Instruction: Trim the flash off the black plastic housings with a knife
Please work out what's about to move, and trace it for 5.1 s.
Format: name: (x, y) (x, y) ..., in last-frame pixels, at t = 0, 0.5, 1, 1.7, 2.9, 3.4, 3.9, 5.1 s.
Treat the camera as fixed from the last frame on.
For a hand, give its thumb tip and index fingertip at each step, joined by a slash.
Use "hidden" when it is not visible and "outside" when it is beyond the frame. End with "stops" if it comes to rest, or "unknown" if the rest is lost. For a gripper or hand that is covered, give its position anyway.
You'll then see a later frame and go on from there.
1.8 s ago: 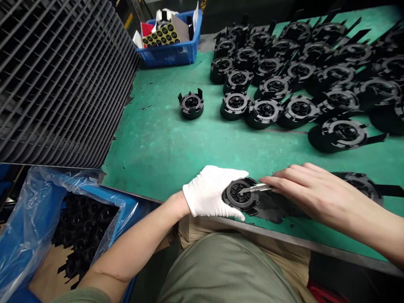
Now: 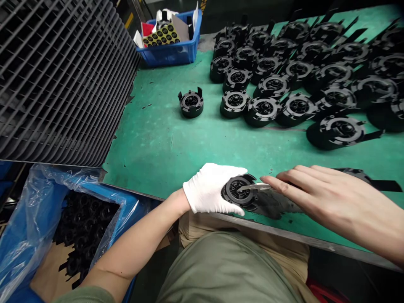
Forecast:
round black plastic housing: (240, 192) (240, 191) (240, 192) (240, 192) (239, 191) (244, 192) (245, 193) (254, 191)
slim metal trimming knife: (264, 186) (267, 191) (264, 184) (265, 185) (268, 194) (285, 203) hidden (282, 189)
left hand: (253, 220)/(247, 182) (255, 221)/(246, 186) (253, 221)/(246, 183) (255, 221)/(245, 187) (253, 221)/(250, 181) (257, 224)/(250, 169) (258, 224)/(249, 169) (280, 219)/(248, 183)
right hand: (296, 191)/(264, 180) (296, 191)/(265, 183) (296, 187)/(262, 180) (298, 189)/(261, 182) (300, 199)/(271, 187) (292, 218)/(278, 200) unknown

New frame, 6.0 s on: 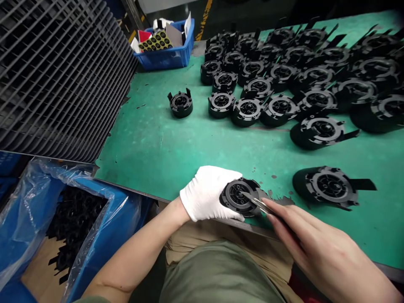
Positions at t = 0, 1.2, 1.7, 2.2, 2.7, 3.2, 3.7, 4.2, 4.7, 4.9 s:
round black plastic housing: (240, 196) (241, 196) (241, 197) (241, 196) (242, 196) (242, 196) (230, 194) stops
slim metal trimming knife: (266, 210) (273, 212) (276, 202) (269, 208) (269, 220) (274, 212) (263, 220) (256, 214) stops
left hand: (256, 225)/(239, 193) (255, 223)/(240, 193) (256, 220)/(239, 193) (257, 222)/(241, 192) (256, 222)/(239, 193) (257, 225)/(241, 190) (250, 231)/(216, 187) (246, 226)/(232, 177) (246, 227)/(232, 177) (248, 226)/(232, 181)
right hand: (272, 223)/(261, 202) (275, 220)/(269, 208) (276, 216)/(271, 203) (275, 219)/(266, 202) (258, 218)/(244, 207) (268, 215)/(256, 199) (260, 234)/(255, 209) (255, 226)/(247, 208) stops

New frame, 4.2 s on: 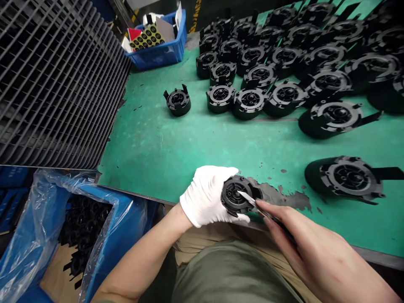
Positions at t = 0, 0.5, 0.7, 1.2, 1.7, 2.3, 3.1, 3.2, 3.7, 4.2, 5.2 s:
round black plastic housing: (239, 196) (238, 196) (238, 196) (239, 193) (238, 190) (236, 188) (241, 195) stops
slim metal trimming knife: (266, 214) (266, 212) (267, 213) (282, 208) (289, 210) (297, 197) (272, 180) (271, 184) (276, 176) (279, 172) hidden
left hand: (256, 226)/(238, 175) (257, 227)/(238, 175) (259, 227)/(238, 179) (256, 226)/(236, 167) (252, 223)/(233, 159) (230, 195)/(237, 163) (246, 221)/(245, 167) (257, 229)/(247, 167) (252, 235)/(253, 170) (251, 243)/(251, 169) (251, 239)/(249, 169)
right hand: (267, 227)/(256, 208) (268, 226)/(256, 206) (269, 224)/(256, 206) (278, 219)/(270, 197) (279, 216)/(273, 195) (296, 207)/(285, 186) (280, 187)/(272, 178) (279, 191)/(274, 181) (280, 184)/(262, 182) (278, 180)/(259, 181) unknown

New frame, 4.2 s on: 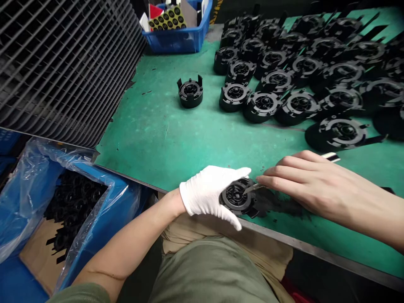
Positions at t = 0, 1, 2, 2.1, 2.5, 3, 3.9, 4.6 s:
round black plastic housing: (237, 195) (238, 197) (238, 196) (238, 196) (238, 196) (239, 196) (243, 199) (246, 200)
slim metal trimming knife: (281, 177) hidden (268, 190) (268, 190) (267, 191) (267, 193) (286, 208) (277, 212)
left hand: (242, 239)/(252, 170) (243, 235)/(251, 171) (243, 236)/(251, 172) (243, 236)/(251, 172) (242, 234)/(251, 172) (242, 236)/(251, 171) (261, 235)/(238, 172) (270, 238)/(243, 194)

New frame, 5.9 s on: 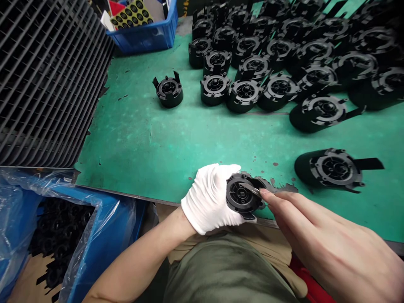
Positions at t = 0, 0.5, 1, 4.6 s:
round black plastic housing: (244, 194) (243, 194) (243, 194) (236, 187)
slim metal trimming knife: (265, 196) (267, 196) (265, 197) (285, 162)
left hand: (263, 224)/(240, 174) (260, 222)/(239, 167) (259, 223)/(237, 165) (230, 190)/(245, 159)
right hand: (301, 226)/(259, 191) (286, 218)/(263, 193) (284, 223)/(263, 200) (285, 168)/(264, 162)

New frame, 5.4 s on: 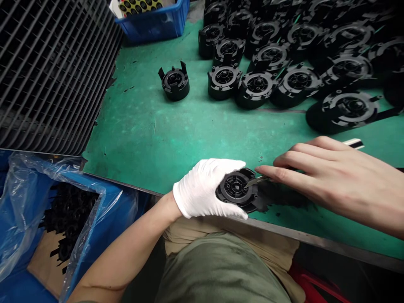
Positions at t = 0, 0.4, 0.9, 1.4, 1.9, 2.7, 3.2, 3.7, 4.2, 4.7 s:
round black plastic housing: (237, 187) (237, 189) (237, 188) (250, 179) (255, 179) (253, 183) stops
slim metal trimming knife: (294, 166) (297, 171) (295, 182) (277, 216) (282, 193) (276, 199) stops
left hand: (250, 225)/(250, 166) (253, 225)/(247, 168) (253, 222)/(247, 171) (268, 201)/(241, 153) (268, 209)/(261, 164) (270, 206)/(255, 174) (268, 200)/(256, 173) (240, 199)/(258, 171) stops
right hand: (296, 174)/(257, 170) (298, 180)/(257, 173) (299, 187)/(266, 175) (292, 230)/(268, 201) (286, 210)/(282, 191) (291, 221)/(276, 196) (280, 221)/(274, 196) unknown

